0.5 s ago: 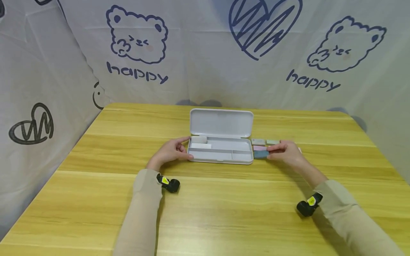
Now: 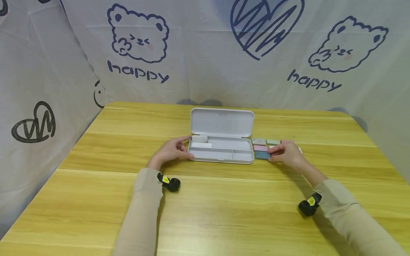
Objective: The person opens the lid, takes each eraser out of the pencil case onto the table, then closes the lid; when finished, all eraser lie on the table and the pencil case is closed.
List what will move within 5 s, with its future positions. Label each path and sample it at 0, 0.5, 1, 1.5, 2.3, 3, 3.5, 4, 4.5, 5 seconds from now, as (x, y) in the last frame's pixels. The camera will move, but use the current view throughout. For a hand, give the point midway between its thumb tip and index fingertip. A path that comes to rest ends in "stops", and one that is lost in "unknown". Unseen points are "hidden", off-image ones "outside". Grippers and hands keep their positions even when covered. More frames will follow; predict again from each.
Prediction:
right hand: (264, 155) (264, 155) (260, 149) (246, 143) (222, 138) (207, 137) (204, 138) (203, 140) (203, 139) (207, 136)

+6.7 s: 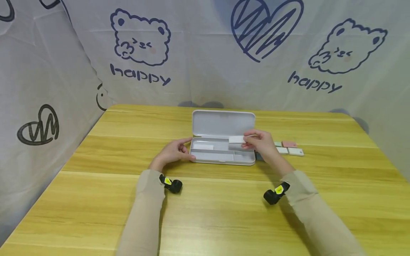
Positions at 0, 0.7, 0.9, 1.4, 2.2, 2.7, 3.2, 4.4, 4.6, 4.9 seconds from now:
short white eraser: (236, 139) (259, 140) (265, 141) (278, 146) (279, 156) stops
right hand: (240, 136) (261, 137) (267, 139) (279, 143) (281, 153) (281, 157) (282, 157) (253, 143) (247, 142) (238, 141)

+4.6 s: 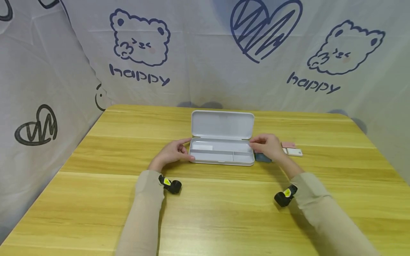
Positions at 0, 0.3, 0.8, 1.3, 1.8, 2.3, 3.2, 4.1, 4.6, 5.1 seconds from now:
long white eraser: (203, 147) (203, 147) (203, 147) (203, 147) (203, 147) (203, 147) (203, 147) (213, 143) (225, 145) (239, 148)
right hand: (246, 142) (237, 141) (221, 142) (211, 144) (210, 145) (209, 145) (208, 144) (219, 139) (231, 141) (245, 143)

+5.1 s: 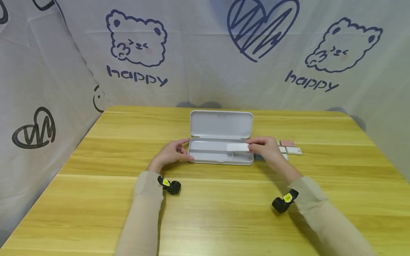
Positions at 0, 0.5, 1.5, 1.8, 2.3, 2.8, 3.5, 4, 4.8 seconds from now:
long white eraser: (238, 147) (255, 151) (287, 154) (296, 154) (301, 156) stops
right hand: (244, 143) (260, 147) (292, 151) (300, 151) (305, 152) (303, 153) (302, 149) (293, 141) (261, 132)

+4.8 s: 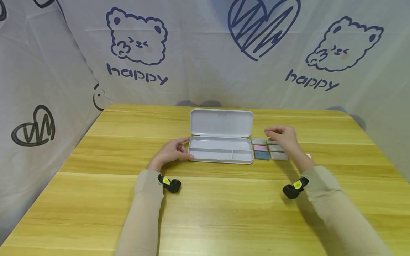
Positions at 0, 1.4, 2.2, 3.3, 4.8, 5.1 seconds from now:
white pencil case lid: (222, 123) (222, 123) (221, 123) (221, 124) (220, 135) (220, 140)
right hand: (262, 131) (228, 114) (221, 112) (222, 115) (223, 134) (222, 142)

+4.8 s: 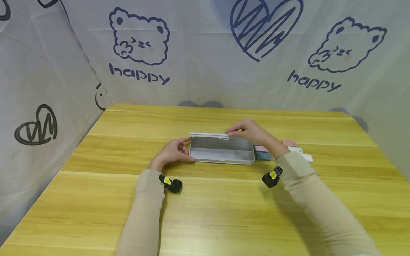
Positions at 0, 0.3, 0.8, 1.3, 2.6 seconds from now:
white pencil case lid: (222, 135) (222, 141) (221, 146) stops
right hand: (225, 134) (224, 143) (222, 150) stops

